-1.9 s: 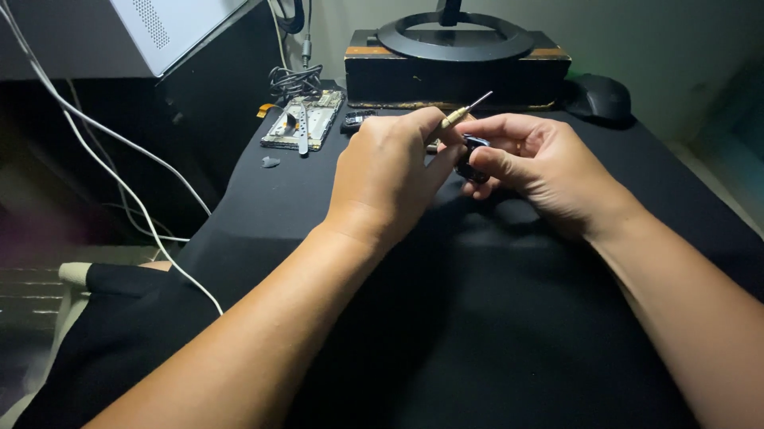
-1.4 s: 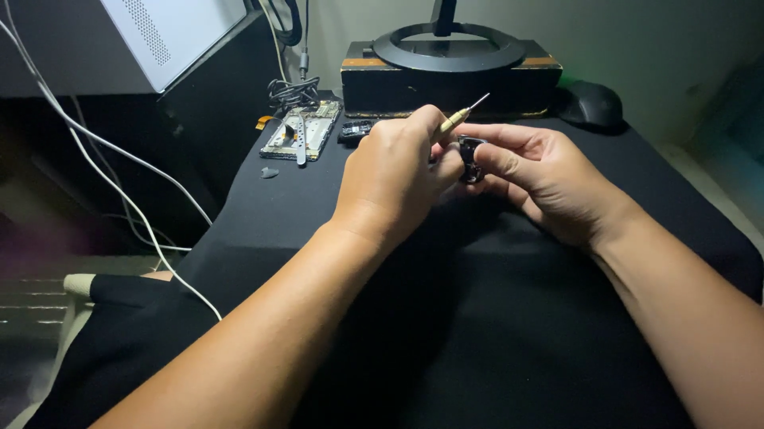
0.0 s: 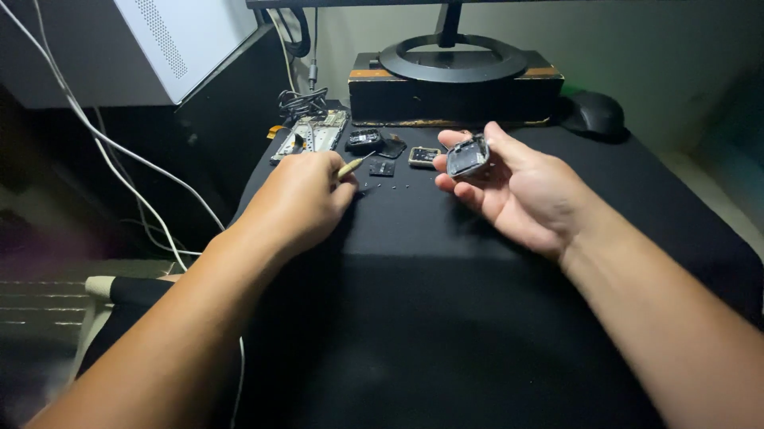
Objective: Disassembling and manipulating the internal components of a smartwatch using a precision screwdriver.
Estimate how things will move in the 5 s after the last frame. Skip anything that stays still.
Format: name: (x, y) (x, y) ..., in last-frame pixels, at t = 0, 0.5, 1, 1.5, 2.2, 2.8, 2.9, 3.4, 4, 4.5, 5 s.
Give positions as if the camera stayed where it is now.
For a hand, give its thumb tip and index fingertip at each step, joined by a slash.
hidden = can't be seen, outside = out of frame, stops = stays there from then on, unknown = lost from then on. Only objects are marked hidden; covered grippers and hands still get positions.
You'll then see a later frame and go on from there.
gold precision screwdriver: (351, 167) (354, 167) (335, 151) (421, 178) (433, 180) (432, 180) (432, 179) (448, 167) (434, 179) stops
dark gray smartwatch casing: (468, 158) (474, 165) (475, 169) (472, 173) (472, 174) (472, 175) (472, 175) (476, 172) (473, 173) (470, 175) (467, 181)
left hand: (354, 181)/(347, 192) (362, 187)/(351, 189) (328, 160)/(325, 168) (439, 187)/(427, 172) (444, 186)/(439, 174) (443, 189)/(436, 174) (445, 189)/(438, 174) (450, 177)/(446, 176) (444, 189)/(438, 178) (442, 190)/(424, 183) (445, 173)/(432, 176)
right hand: (492, 123)/(442, 139) (489, 136)/(442, 140) (489, 148)/(443, 144) (481, 149)/(434, 147) (472, 152)/(427, 144) (470, 153)/(426, 144) (470, 153)/(426, 143) (491, 143)/(442, 140) (481, 148)/(429, 145) (469, 151)/(422, 146) (459, 155)/(428, 148)

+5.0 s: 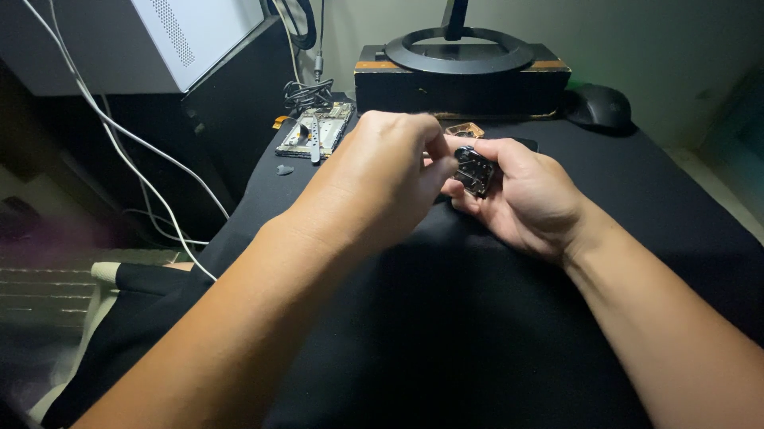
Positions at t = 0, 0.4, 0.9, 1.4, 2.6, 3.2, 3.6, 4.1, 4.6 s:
gold precision screwdriver: (439, 164) (445, 165) (452, 169) (455, 170) (448, 167) (449, 165) (443, 164) (353, 187) (362, 188)
left hand: (451, 162)/(438, 166) (439, 164)/(443, 154) (441, 162)/(443, 157) (445, 176)/(443, 148) (430, 160)/(444, 154) (433, 176)/(443, 157) (442, 172)/(444, 163) (357, 189)/(368, 183) (364, 192)/(385, 182)
right hand: (465, 145)/(434, 138) (463, 148)/(433, 141) (464, 147)/(433, 141) (463, 148)/(431, 138) (469, 146)/(434, 140) (468, 145)/(430, 136) (470, 145)/(430, 134) (477, 138)/(438, 135) (480, 136)/(438, 133)

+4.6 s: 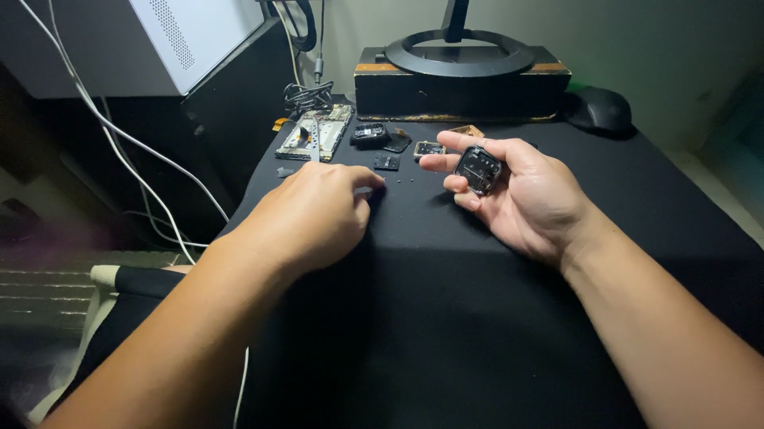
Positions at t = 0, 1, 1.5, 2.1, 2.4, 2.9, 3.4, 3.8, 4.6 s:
gold precision screwdriver: (362, 191) (442, 172) (443, 173) (452, 168) (447, 174) (444, 173) (446, 175) (456, 172) (456, 174)
left hand: (363, 195)/(385, 185) (457, 180)/(453, 169) (454, 183)/(453, 171) (460, 181)/(455, 170) (455, 192)/(456, 170) (460, 172)/(457, 149) (457, 178)/(455, 151) (441, 168)/(454, 162) (448, 171)/(454, 158)
right hand: (480, 140)/(438, 136) (474, 147)/(435, 139) stops

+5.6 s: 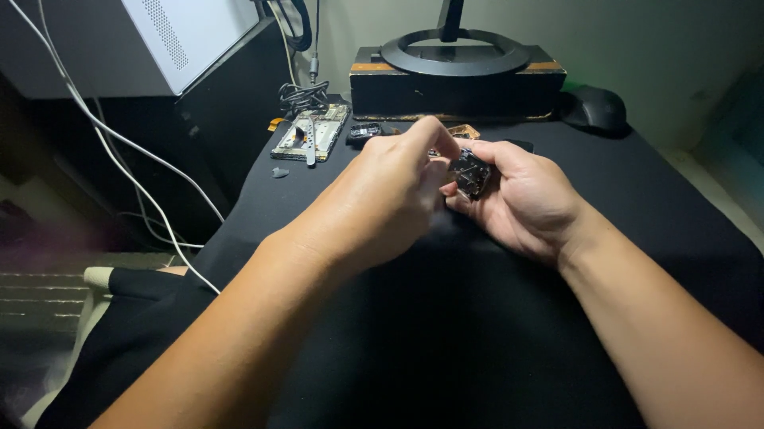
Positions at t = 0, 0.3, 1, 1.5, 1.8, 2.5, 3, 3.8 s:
gold precision screwdriver: (449, 173) (438, 180) (354, 197) (372, 194) (386, 176) (442, 174) (446, 171) (456, 162)
left hand: (442, 169)/(450, 158) (460, 184)/(451, 154) (360, 202)/(369, 191) (374, 199)/(397, 189) (399, 181)/(394, 169) (456, 180)/(455, 175) (457, 177)/(459, 172) (457, 165)/(453, 170)
right hand: (464, 149)/(433, 144) (462, 143)/(432, 141) (477, 140)/(441, 133) (482, 141)/(448, 129) (478, 140)/(445, 131) (468, 144)/(437, 144) (466, 146)/(443, 140) (469, 143)/(448, 140)

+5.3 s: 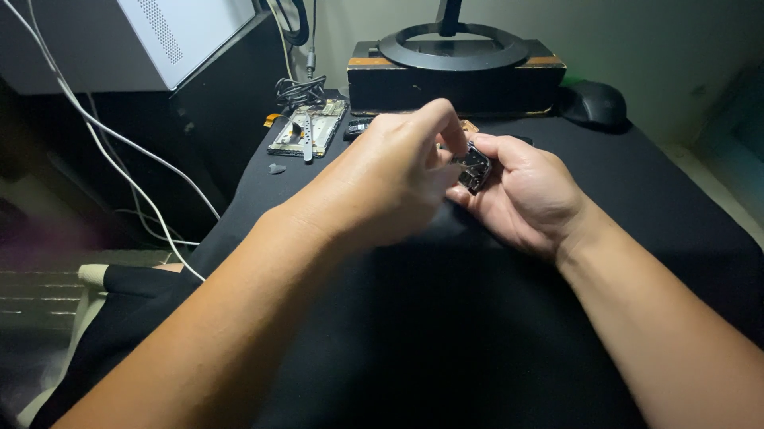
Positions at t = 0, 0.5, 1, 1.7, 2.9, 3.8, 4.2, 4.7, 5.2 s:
gold precision screwdriver: (455, 166) (457, 168) (457, 170) (457, 172) (355, 194) (359, 168) (345, 164) stops
gold smartwatch casing with black internals: (422, 147) (422, 147) (422, 147) (422, 147) (422, 147) (422, 147) (422, 147) (428, 126) (457, 154)
left hand: (451, 168)/(457, 155) (443, 157)/(454, 160) (442, 162)/(456, 152) (452, 167)/(452, 163) (360, 197)/(369, 184) (349, 175)/(369, 159) (339, 170)/(356, 160) (335, 168)/(353, 159) (339, 173)/(353, 154)
right hand: (465, 140)/(435, 137) (462, 143)/(439, 141) (464, 143)/(437, 136) (467, 141)/(437, 135) (489, 134)/(456, 129) (477, 155)/(454, 151) (458, 139)/(454, 122) (419, 141)/(418, 106) (437, 170)/(430, 135)

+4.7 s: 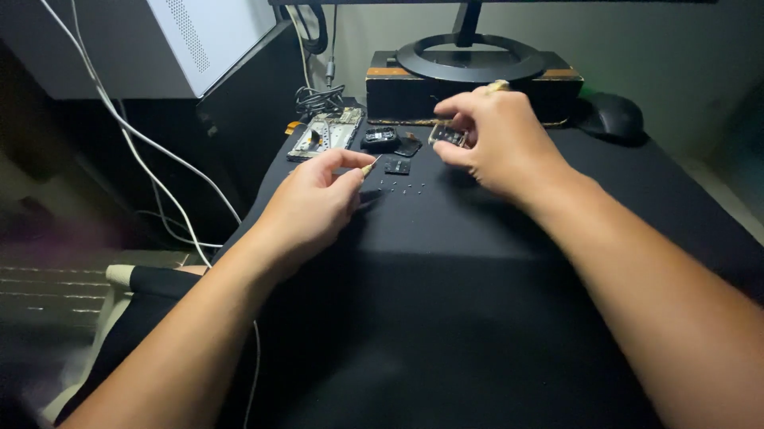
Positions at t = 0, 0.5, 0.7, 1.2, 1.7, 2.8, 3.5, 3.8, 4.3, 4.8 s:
gold precision screwdriver: (365, 170) (364, 170) (358, 173) (354, 153) (420, 172) (428, 185) stops
gold smartwatch casing with black internals: (449, 136) (478, 164) (477, 174) (467, 179) (469, 180) (469, 179) (468, 181) (462, 186) stops
left hand: (357, 176)/(374, 166) (360, 181)/(374, 161) (358, 183)/(384, 173) (352, 146)/(377, 126) (410, 187)/(425, 169) (440, 193)/(437, 186) (435, 186)/(432, 188) (432, 197)/(433, 182) (430, 175)/(423, 184) (433, 198)/(428, 173)
right hand: (438, 150)/(439, 115) (458, 180)/(451, 145) (447, 187)/(448, 158) (430, 193)/(432, 172) (433, 192)/(435, 172) (432, 193)/(433, 183) (432, 191)/(433, 184) (428, 202)/(430, 186) (425, 201)/(428, 191) (421, 207)/(425, 188)

